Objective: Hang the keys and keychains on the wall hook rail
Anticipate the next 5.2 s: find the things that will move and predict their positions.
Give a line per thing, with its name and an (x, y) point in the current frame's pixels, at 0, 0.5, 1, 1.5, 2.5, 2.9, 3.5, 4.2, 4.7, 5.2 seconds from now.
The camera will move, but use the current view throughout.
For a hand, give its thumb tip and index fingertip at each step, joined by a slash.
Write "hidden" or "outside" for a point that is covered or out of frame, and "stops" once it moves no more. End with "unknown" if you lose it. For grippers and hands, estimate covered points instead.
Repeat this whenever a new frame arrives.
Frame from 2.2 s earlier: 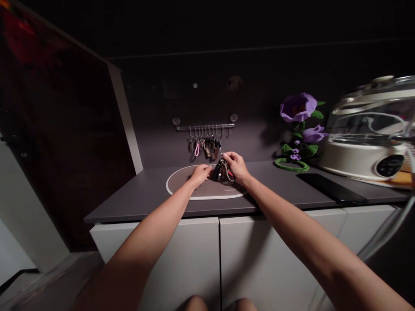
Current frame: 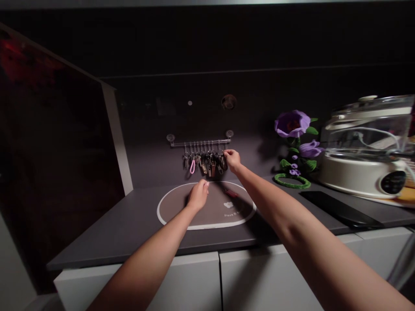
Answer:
key with red tag: (232, 194) (232, 194) (232, 194) (229, 194) (227, 189) (226, 188) (227, 183) (230, 155) (232, 158) (228, 157)
left hand: (208, 183)/(208, 190) (210, 190)/(211, 192) (215, 188)/(216, 187) (221, 189)/(224, 188) (220, 183)/(220, 183) (223, 178)/(221, 179) (225, 176)/(223, 175) (221, 179)/(220, 181) (221, 179)/(220, 182) (225, 183)/(213, 171)
right hand: (223, 151)/(223, 152) (234, 170)/(233, 167) (232, 188)/(230, 188) (231, 187)/(228, 188) (228, 184)/(225, 183) (225, 182)/(224, 181) (229, 177)/(228, 178) (230, 147)/(231, 148) (230, 153)/(229, 153) (227, 162)/(228, 157)

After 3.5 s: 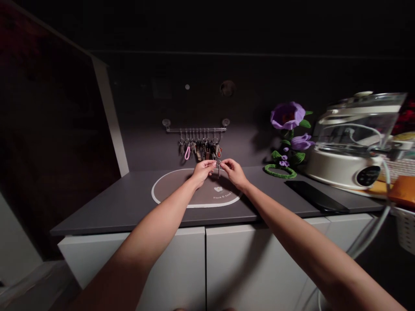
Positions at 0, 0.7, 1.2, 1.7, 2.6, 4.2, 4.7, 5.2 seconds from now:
keychain with black fob and loop strap: (218, 150) (218, 150) (218, 150) (218, 150) (218, 150) (211, 136) (205, 134) (211, 177)
key with red tag: (219, 168) (225, 144) (226, 147) (217, 175) stops
keys with pink loop strap: (188, 152) (188, 152) (188, 152) (188, 152) (188, 152) hidden hidden (186, 178)
bunch of assorted keys with brown tag: (204, 151) (204, 151) (204, 151) (204, 151) (204, 151) (204, 138) (198, 139) (199, 180)
left hand: (217, 163)/(216, 162) (214, 166)/(213, 168) (214, 166)/(213, 168) (218, 169)/(207, 158) (187, 184)/(171, 156) unknown
right hand: (221, 163)/(221, 165) (225, 136)/(226, 137) (225, 142)/(225, 142) (221, 150)/(223, 145) (210, 176)/(215, 153) (219, 133)/(220, 132) (210, 128)/(209, 130) (205, 160)/(204, 163)

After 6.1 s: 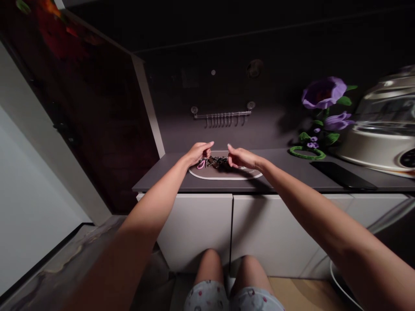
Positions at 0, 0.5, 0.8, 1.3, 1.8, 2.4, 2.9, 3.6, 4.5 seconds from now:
small bunch of silver keys: (197, 161) (197, 161) (197, 161) (197, 161) (197, 161) (199, 157) (199, 154) (202, 151) (206, 129)
left hand: (214, 142)/(207, 152) (204, 147)/(203, 164) (212, 148)/(211, 159) (201, 147)/(203, 149) (201, 157)/(204, 158) (201, 151)/(201, 152) (202, 148)/(201, 149) (201, 147)/(201, 149) (201, 151)/(202, 154)
right hand: (228, 146)/(231, 164) (241, 145)/(243, 164) (232, 144)/(232, 162) (208, 151)/(205, 149) (207, 155)/(204, 154) (205, 154)/(203, 153) (200, 149)/(202, 151) (203, 145)/(206, 147) (209, 122)/(208, 123)

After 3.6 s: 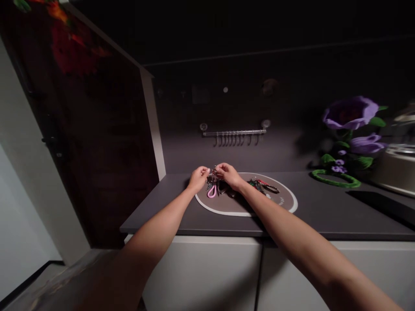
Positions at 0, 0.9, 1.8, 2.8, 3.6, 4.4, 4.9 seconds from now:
small bunch of silver keys: (213, 175) (216, 148) hidden (217, 150) stops
small silver keys on a ring: hidden hidden (209, 184) (211, 183) (211, 178) (212, 175) (214, 174)
left hand: (210, 169)/(210, 171) (209, 174)/(211, 177) (208, 174)/(210, 177) (208, 181)/(209, 183) (210, 172)/(209, 174) (211, 169)/(209, 171) (212, 169)/(211, 170)
right hand: (214, 168)/(217, 170) (218, 141)/(217, 142) unknown

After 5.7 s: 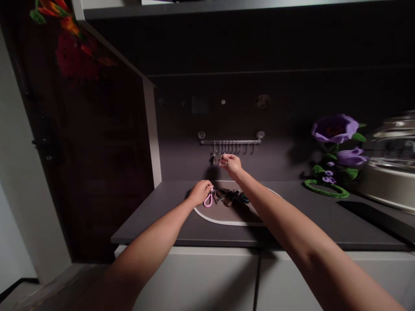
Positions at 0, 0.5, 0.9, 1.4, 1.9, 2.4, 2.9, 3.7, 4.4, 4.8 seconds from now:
keys with pink loop strap: (209, 200) (209, 200) (209, 200) (209, 200) (209, 200) (209, 200) (209, 200) (209, 196) (210, 189) (212, 188)
left hand: (212, 185)/(213, 189) (212, 186)/(213, 190) (210, 185)/(212, 189) (209, 184)/(211, 188) (207, 184)/(209, 187) (210, 187)/(211, 187) (208, 188)/(209, 191) (211, 179)/(211, 181) (212, 171)/(211, 173) (213, 171)/(212, 172)
right hand: (221, 154)/(224, 157) (221, 151)/(221, 151) (221, 154)/(222, 153) (221, 156)/(222, 155) (221, 163)/(223, 159) (219, 179)/(218, 179) (218, 184)/(214, 183) (217, 182)/(214, 180) (215, 176)/(214, 176) (217, 175)/(217, 175)

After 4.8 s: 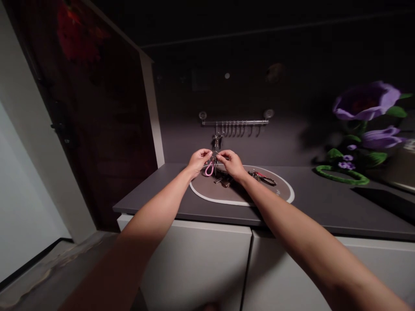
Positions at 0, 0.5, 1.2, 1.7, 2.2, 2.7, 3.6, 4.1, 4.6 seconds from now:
keys with pink loop strap: (210, 168) (220, 157) (222, 142) (221, 143) (223, 145) stops
left hand: (213, 152)/(212, 153) (214, 157)/(214, 162) (216, 163)/(217, 167) (215, 163)/(216, 167) (214, 163)/(216, 166) (213, 162)/(215, 165) (211, 170)/(215, 169) (211, 172)/(213, 172) (211, 167)/(212, 169)
right hand: (217, 156)/(217, 157) (228, 144)/(229, 148) (230, 132)/(229, 133) (227, 135)/(228, 137) unknown

